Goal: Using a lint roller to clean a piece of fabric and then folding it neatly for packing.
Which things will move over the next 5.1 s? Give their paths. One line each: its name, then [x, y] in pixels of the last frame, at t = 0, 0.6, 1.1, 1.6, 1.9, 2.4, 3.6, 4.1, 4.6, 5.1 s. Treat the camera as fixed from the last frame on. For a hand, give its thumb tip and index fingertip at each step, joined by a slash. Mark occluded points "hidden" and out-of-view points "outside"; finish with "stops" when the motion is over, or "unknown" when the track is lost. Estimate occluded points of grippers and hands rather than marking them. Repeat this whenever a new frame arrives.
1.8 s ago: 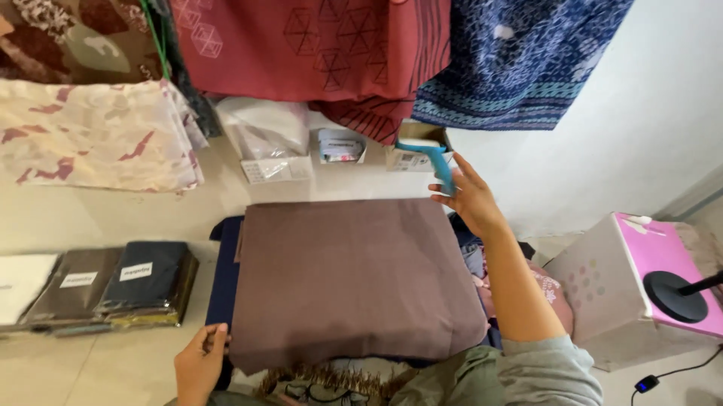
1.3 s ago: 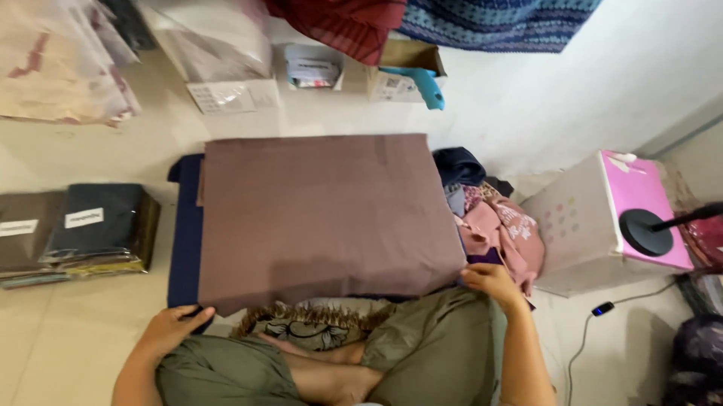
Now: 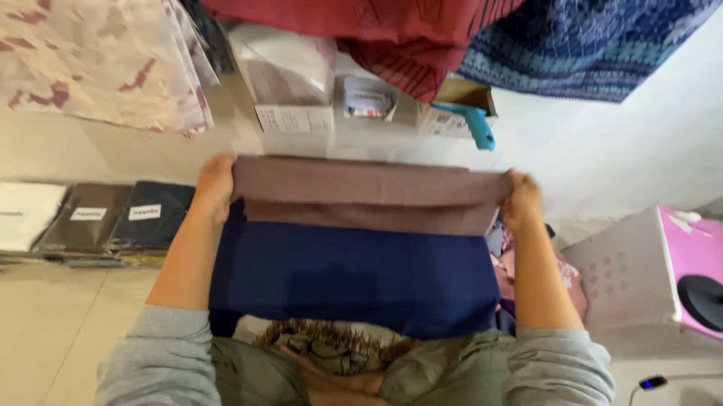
mauve-brown fabric: [367, 194] [366, 226] stops
blue lint roller: [472, 120] [472, 120] [472, 120] [472, 120] [472, 120] [437, 164] [407, 259] [393, 264] [464, 244] [368, 218]
left hand: [241, 156]/[240, 158] [252, 249]/[247, 257] [316, 240]/[308, 225] [281, 254]/[274, 229] [279, 255]/[271, 229] [272, 252]/[270, 233] [268, 257]/[269, 236] [267, 258]/[268, 236] [271, 248]/[268, 232] [288, 232]/[281, 212]
right hand: [511, 181]/[511, 180] [490, 249]/[494, 252] [403, 249]/[405, 232] [473, 250]/[485, 233] [505, 140]/[511, 128] [464, 188]/[466, 164] [427, 261]/[413, 247] [411, 268]/[399, 259] [482, 251]/[471, 239] [382, 220]/[375, 211]

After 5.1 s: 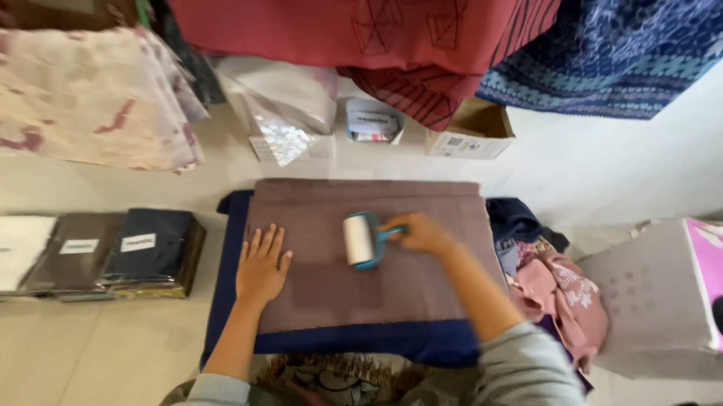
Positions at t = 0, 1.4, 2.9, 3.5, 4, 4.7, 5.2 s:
mauve-brown fabric: [367, 257] [367, 257] [371, 229] [373, 217] [370, 217] [380, 257] [390, 357]
blue lint roller: [373, 237] [526, 263] [506, 138] stops
left hand: [289, 255]/[281, 232] [284, 253]/[274, 227] [278, 264]/[271, 254] [264, 203]/[261, 197] [267, 205]/[266, 196] [241, 248]/[241, 235] [242, 350]/[240, 341]
right hand: [388, 240]/[380, 230] [543, 263]/[533, 251] [465, 288]/[463, 277] [489, 202]/[489, 198] [477, 206]/[473, 200] [534, 250]/[528, 229] [556, 331]/[548, 318]

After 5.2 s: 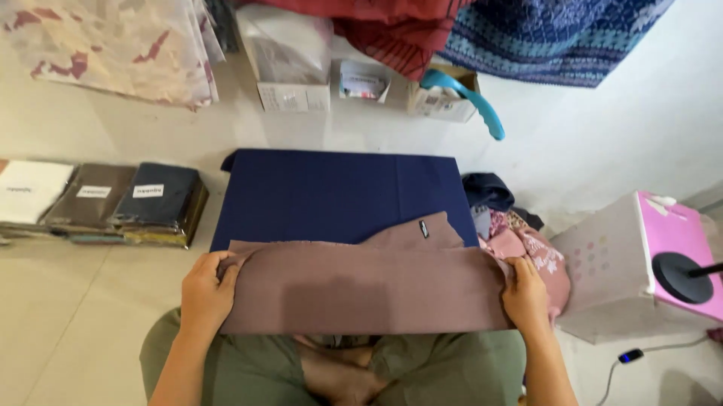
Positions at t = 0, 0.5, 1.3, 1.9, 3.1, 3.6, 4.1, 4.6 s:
mauve-brown fabric: [365, 288] [366, 275] [364, 233] [356, 296] [358, 291] [356, 288] [359, 280] [365, 277]
left hand: [235, 265]/[234, 258] [241, 247]/[236, 244] [221, 205]/[223, 211] [229, 303]/[235, 295] [258, 308]/[250, 307] [260, 309]/[255, 293] [260, 281]/[261, 281] [252, 259]/[253, 255]
right hand: [511, 274]/[505, 263] [507, 263]/[504, 255] [520, 234]/[514, 224] [504, 316]/[491, 298] [461, 279]/[461, 279] [449, 276]/[449, 277] [437, 250]/[431, 249] [442, 234]/[438, 230]

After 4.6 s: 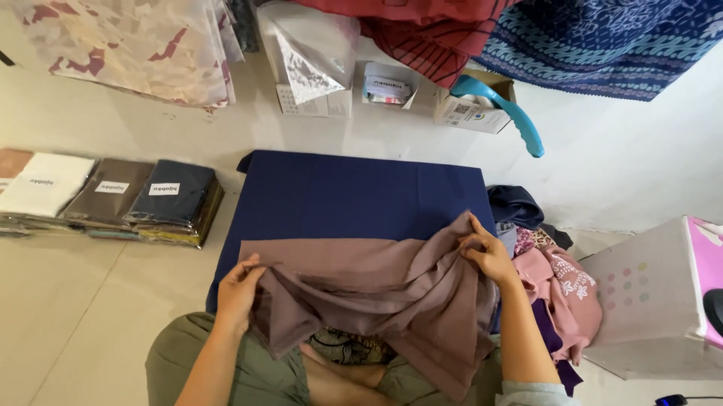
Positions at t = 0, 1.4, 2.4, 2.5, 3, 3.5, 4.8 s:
mauve-brown fabric: [378, 293] [359, 289] [387, 284] [387, 286] [384, 284] [378, 283] [338, 269]
left hand: [262, 267]/[262, 264] [227, 267]/[220, 268] [249, 276]/[241, 284] [251, 278]/[243, 285] [252, 283]/[243, 289] [244, 274]/[233, 285] [149, 206]/[135, 205]
right hand: [463, 251]/[459, 246] [460, 221]/[462, 217] [488, 230]/[495, 230] [488, 230]/[495, 230] [485, 229]/[493, 230] [486, 232]/[493, 232] [550, 237]/[549, 235]

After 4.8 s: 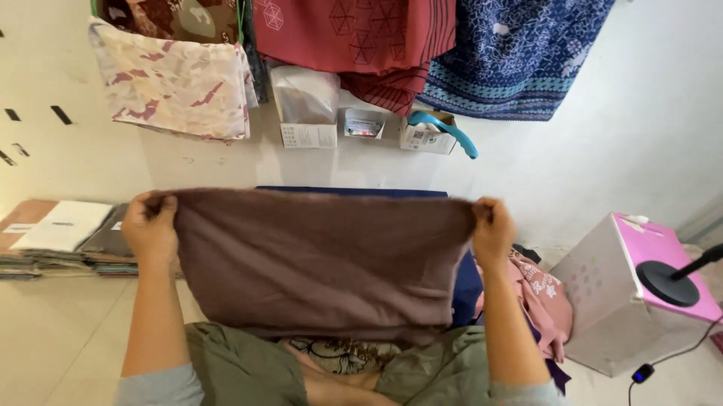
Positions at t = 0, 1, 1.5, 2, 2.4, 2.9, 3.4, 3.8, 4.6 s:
mauve-brown fabric: [328, 262] [352, 268] [363, 238] [360, 256] [351, 257] [351, 257] [351, 257] [346, 258] [354, 256]
left hand: [179, 200]/[169, 198] [200, 191]/[193, 189] [251, 151]/[244, 153] [280, 189]/[272, 184] [345, 205]/[344, 189] [276, 209]/[268, 200] [238, 259]/[232, 257] [238, 277]/[234, 292] [242, 277]/[244, 284]
right hand: [486, 206]/[484, 203] [521, 200]/[522, 197] [499, 174]/[496, 171] [441, 193]/[445, 190] [357, 211]/[357, 196] [423, 228]/[429, 208] [480, 270]/[479, 275] [455, 287]/[460, 292] [460, 288]/[459, 286]

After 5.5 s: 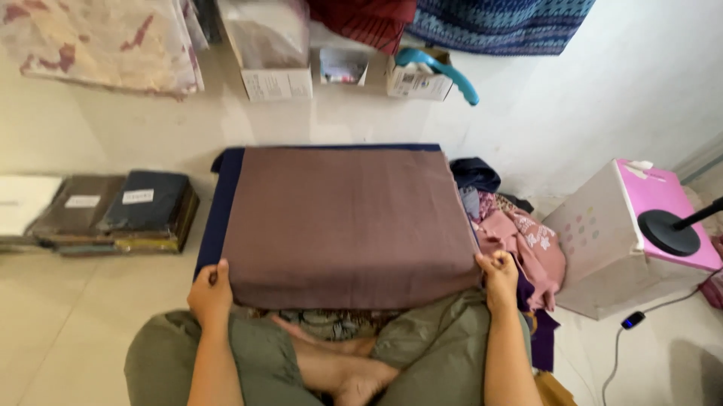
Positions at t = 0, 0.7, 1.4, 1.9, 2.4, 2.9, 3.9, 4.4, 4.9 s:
mauve-brown fabric: [350, 228] [353, 209] stops
blue lint roller: [441, 69] [441, 69] [441, 69] [441, 69] [441, 69] [441, 69] [441, 69] [445, 44] [302, 207]
left hand: [225, 265]/[224, 273] [283, 224]/[272, 206] [287, 189]/[278, 173] [286, 190]/[278, 173] [264, 188]/[260, 175] [258, 188]/[250, 173] [266, 216]/[256, 200] [250, 226]/[248, 215] [260, 210]/[251, 190]
right hand: [477, 256]/[491, 255] [400, 217]/[399, 202] [432, 161]/[439, 149] [413, 154]/[413, 145] [289, 221]/[272, 211] [339, 170]/[336, 152] [474, 171]/[474, 171] [460, 68]/[465, 49] [315, 229]/[312, 209]

